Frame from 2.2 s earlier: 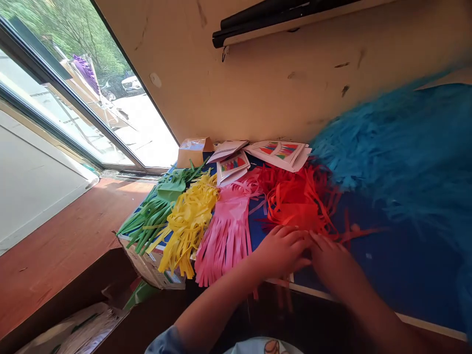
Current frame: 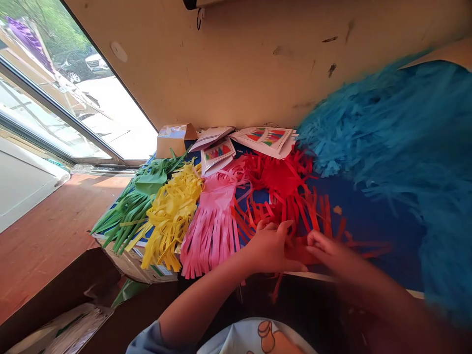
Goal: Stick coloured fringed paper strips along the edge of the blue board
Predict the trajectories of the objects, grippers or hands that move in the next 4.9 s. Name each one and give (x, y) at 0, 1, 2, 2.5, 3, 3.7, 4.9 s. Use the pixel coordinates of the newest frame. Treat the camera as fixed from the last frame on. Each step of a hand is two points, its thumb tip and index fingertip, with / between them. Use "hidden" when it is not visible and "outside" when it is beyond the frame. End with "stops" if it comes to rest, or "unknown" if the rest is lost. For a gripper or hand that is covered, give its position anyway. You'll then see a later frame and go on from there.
orange fringed paper sheet: (298, 250) (301, 256) (312, 251) (309, 250) (308, 249) (310, 247) (301, 245)
left hand: (310, 278)/(296, 223) (279, 255)/(282, 259) (305, 257)/(306, 242) (294, 242)/(293, 241) (296, 240)/(292, 237) (289, 238)/(289, 237) (312, 294)/(307, 262)
right hand: (305, 245)/(311, 250) (324, 257)/(323, 263) (328, 246)/(327, 250) (329, 240)/(331, 243) (327, 238)/(331, 243) (327, 235)/(331, 239) (325, 231)/(328, 232)

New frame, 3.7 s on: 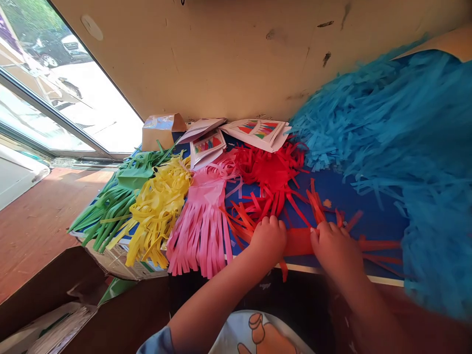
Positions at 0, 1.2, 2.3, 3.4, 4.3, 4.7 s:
orange fringed paper sheet: (299, 241) (290, 239) (290, 236) (289, 246) (289, 253) (286, 251)
left hand: (278, 233)/(278, 231) (299, 287)/(295, 256) (307, 298)/(297, 251) (278, 267)/(279, 260) (273, 258)/(270, 258) (271, 244)/(264, 245)
right hand: (316, 229)/(319, 233) (314, 225)/(316, 226) (320, 224)/(322, 225) (305, 269)/(297, 257) (308, 252)/(307, 260) (307, 246)/(307, 256)

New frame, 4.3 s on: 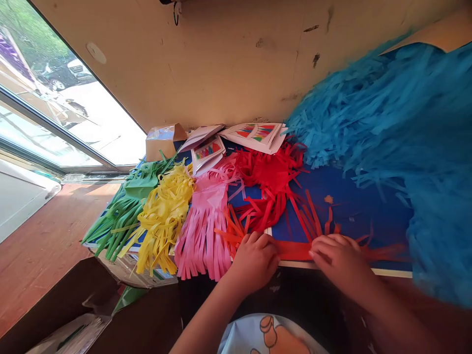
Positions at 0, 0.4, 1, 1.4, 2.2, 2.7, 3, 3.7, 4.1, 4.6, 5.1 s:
orange fringed paper sheet: (294, 251) (291, 249) (291, 248) (290, 247) (288, 245) (292, 247) (295, 250) (302, 255) (305, 255) (295, 257) (293, 259)
left hand: (278, 256)/(275, 256) (275, 242)/(269, 244) (274, 242)/(267, 241) (272, 241)/(266, 240) (316, 305)/(302, 252) (289, 288)/(285, 246) (289, 289)/(285, 248) (282, 269)/(282, 252) (287, 270)/(283, 252) (284, 265)/(286, 262) (281, 266)/(280, 262)
right hand: (313, 249)/(312, 257) (311, 243)/(312, 253) (311, 241)/(314, 246) (312, 240)/(314, 247) (312, 239)/(313, 233) (290, 259)/(297, 231) (298, 273)/(303, 246) unknown

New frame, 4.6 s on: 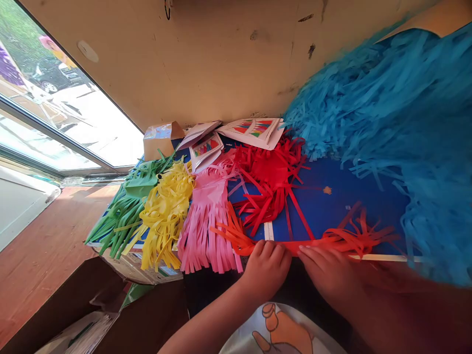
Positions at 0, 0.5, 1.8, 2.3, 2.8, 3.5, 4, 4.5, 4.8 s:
left hand: (285, 256)/(286, 253) (282, 256)/(281, 253) (274, 243)/(269, 244) (271, 242)/(269, 243) (272, 247)/(276, 244) (280, 253)/(273, 243) (286, 274)/(280, 243) (286, 271)/(282, 243) (285, 269)/(282, 243)
right hand: (310, 262)/(298, 255) (311, 255)/(303, 252) (311, 241)/(313, 248) (312, 241)/(314, 248) (322, 239)/(320, 243) (325, 237)/(325, 241) (322, 235)/(322, 239) (304, 278)/(303, 246) (303, 264)/(297, 247)

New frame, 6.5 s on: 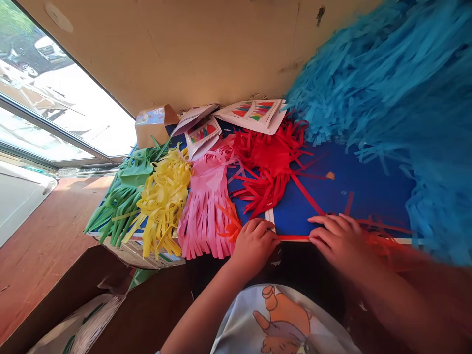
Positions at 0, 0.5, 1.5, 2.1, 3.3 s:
left hand: (279, 239)/(276, 238) (270, 235)/(270, 239) (276, 246)/(287, 235) (290, 236)/(286, 235) (269, 233)/(267, 233)
right hand: (314, 233)/(313, 240) (322, 231)/(323, 241) (316, 232)/(331, 233) (315, 232)/(329, 235) (315, 232)/(326, 235)

